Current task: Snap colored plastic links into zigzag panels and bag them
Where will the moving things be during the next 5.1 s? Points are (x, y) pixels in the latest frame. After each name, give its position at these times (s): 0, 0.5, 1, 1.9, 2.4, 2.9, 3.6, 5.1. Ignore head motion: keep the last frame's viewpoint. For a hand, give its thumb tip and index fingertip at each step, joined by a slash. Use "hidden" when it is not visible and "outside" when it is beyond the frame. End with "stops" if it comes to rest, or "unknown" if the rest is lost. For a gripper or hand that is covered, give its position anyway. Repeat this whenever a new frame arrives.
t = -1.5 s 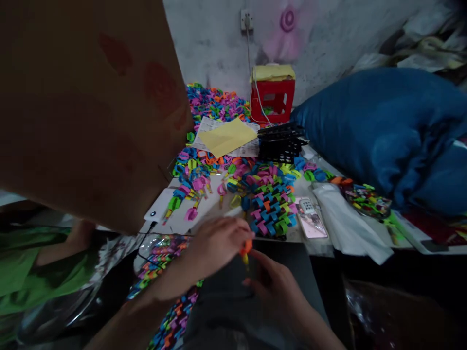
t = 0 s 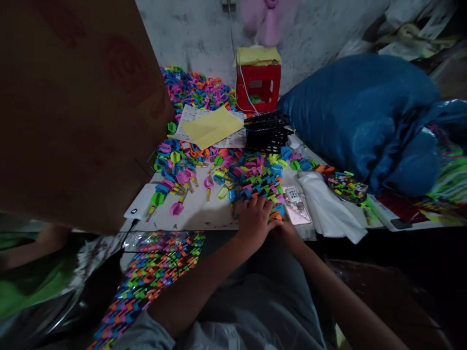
rack filled with colored plastic pieces: (261, 193) (257, 198) (251, 200) (223, 230) stops
orange plastic piece: (277, 216) (276, 219) (269, 224) (269, 231) stops
clear plastic bag: hidden hidden hidden (318, 197) (332, 174) (253, 201) (237, 214) (243, 202)
left hand: (281, 219)/(273, 206) (229, 186)/(234, 177) (235, 178)/(239, 173) (214, 226)/(213, 208) (205, 228)/(208, 210) (234, 204)/(245, 194) (207, 216)/(221, 202) (229, 219)/(221, 221)
right hand: (268, 226)/(267, 227) (294, 193)/(288, 187) unknown

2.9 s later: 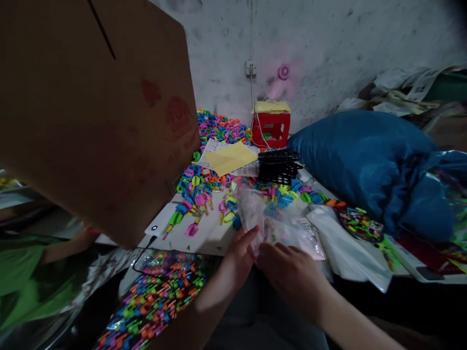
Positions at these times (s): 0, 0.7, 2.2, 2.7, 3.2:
rack filled with colored plastic pieces: (271, 214) (271, 214) (271, 214) (271, 214) (267, 239)
clear plastic bag: (274, 226) (257, 237) (263, 226) (270, 226) (267, 226)
left hand: (258, 227)/(265, 219) (231, 236)/(242, 225) (249, 241)/(242, 242) (237, 191)/(240, 192) unknown
right hand: (266, 262)/(258, 263) (276, 221)/(273, 219) (283, 250)/(287, 252) unknown

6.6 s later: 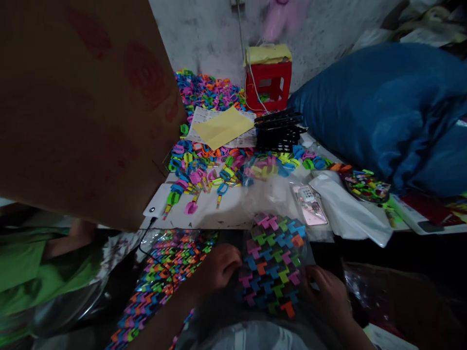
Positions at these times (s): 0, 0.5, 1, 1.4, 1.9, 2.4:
rack filled with colored plastic pieces: (273, 262) (271, 257) (275, 191) (276, 179) (276, 218) (278, 217)
orange plastic piece: (288, 309) (291, 298) (327, 211) (322, 184) (294, 246) (297, 242)
clear plastic bag: (273, 251) (271, 256) (281, 181) (279, 170) (275, 230) (277, 226)
left hand: (238, 262)/(241, 266) (220, 300)/(226, 307) (246, 150)/(240, 156) (252, 156)/(244, 161) (251, 283)/(254, 283) (259, 265)/(260, 257)
right hand: (305, 274)/(304, 277) (305, 314)/(302, 324) (326, 141)/(340, 147) (318, 145)/(329, 148) (286, 280)/(285, 279) (277, 268)/(271, 264)

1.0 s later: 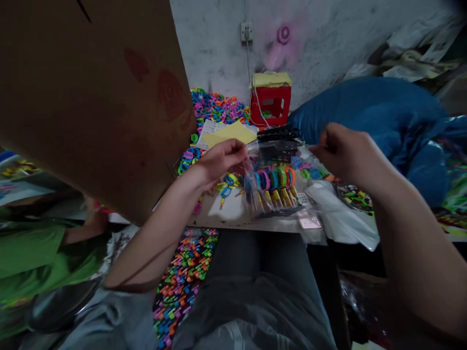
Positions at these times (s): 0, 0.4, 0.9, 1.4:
rack filled with colored plastic pieces: (272, 189) (273, 179) (274, 219) (275, 218)
orange plastic piece: (292, 177) (293, 171) (289, 243) (292, 241)
clear plastic bag: (276, 179) (275, 171) (273, 229) (275, 225)
left hand: (250, 154)/(245, 158) (254, 159)/(248, 163) (249, 272)/(252, 273) (257, 258)/(259, 253)
right hand: (310, 150)/(321, 155) (304, 153)/(314, 156) (281, 274)/(280, 274) (273, 263)/(268, 260)

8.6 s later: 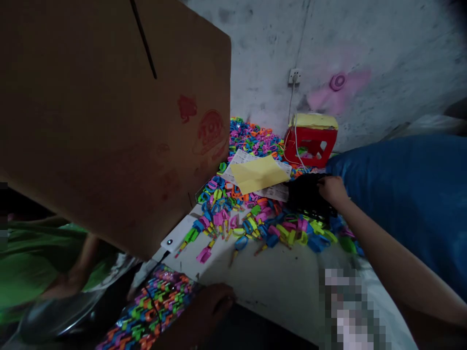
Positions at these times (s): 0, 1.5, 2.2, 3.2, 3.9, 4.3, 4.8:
black plastic grid rack: (310, 185) (275, 293) (276, 288) (272, 289) (262, 300) (259, 304) (261, 308)
blue plastic piece: (240, 243) (220, 269) (302, 324) (281, 323) (266, 347) (262, 348) (267, 262)
blue plastic piece: hidden hidden (248, 238) (258, 243) (248, 257) stops
left hand: (231, 299)/(234, 296) (234, 291)/(236, 282) (263, 249)/(262, 251) (257, 254)/(258, 253) (249, 265)/(250, 265) (248, 266)/(249, 268) (250, 266)/(251, 263)
right hand: (320, 184)/(318, 184) (269, 254)/(268, 254) (297, 316)/(290, 304) (278, 308)/(270, 294) (270, 329)/(257, 310) (267, 333)/(254, 310) (255, 265)/(256, 267)

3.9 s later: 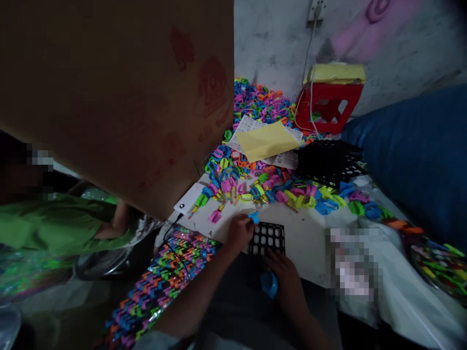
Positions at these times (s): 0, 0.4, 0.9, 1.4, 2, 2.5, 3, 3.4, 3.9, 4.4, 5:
black plastic grid rack: (266, 251) (264, 253) (265, 256) (264, 256) (261, 253) (264, 252) (264, 254) (265, 255) (263, 256) (261, 258) (265, 261)
blue plastic piece: (269, 283) (265, 283) (270, 221) (266, 218) (261, 213) (262, 211) (263, 213) (263, 216) (265, 218) (266, 219) (266, 223)
phone in pink case: (352, 264) (352, 264) (352, 264) (352, 264) (352, 264) (345, 248) (349, 257) (351, 263) stops
pink plastic piece: hidden hidden hidden hidden hidden (282, 196) (282, 196) (282, 196) (282, 196) (288, 232) (275, 225)
left hand: (254, 224)/(256, 224) (253, 225)/(254, 226) (255, 225)/(256, 222) (251, 226)/(255, 223) (250, 221)/(252, 220) (252, 221)/(252, 220) (252, 222)/(253, 221) (254, 227)/(252, 220) (264, 226)/(261, 220) (263, 226)/(262, 223) (263, 230)/(262, 226)
right hand: (273, 272)/(262, 258) (270, 274)/(259, 258) (260, 223)/(261, 225) (259, 224)/(262, 222) (274, 228)/(279, 220) (335, 252)/(360, 253) unknown

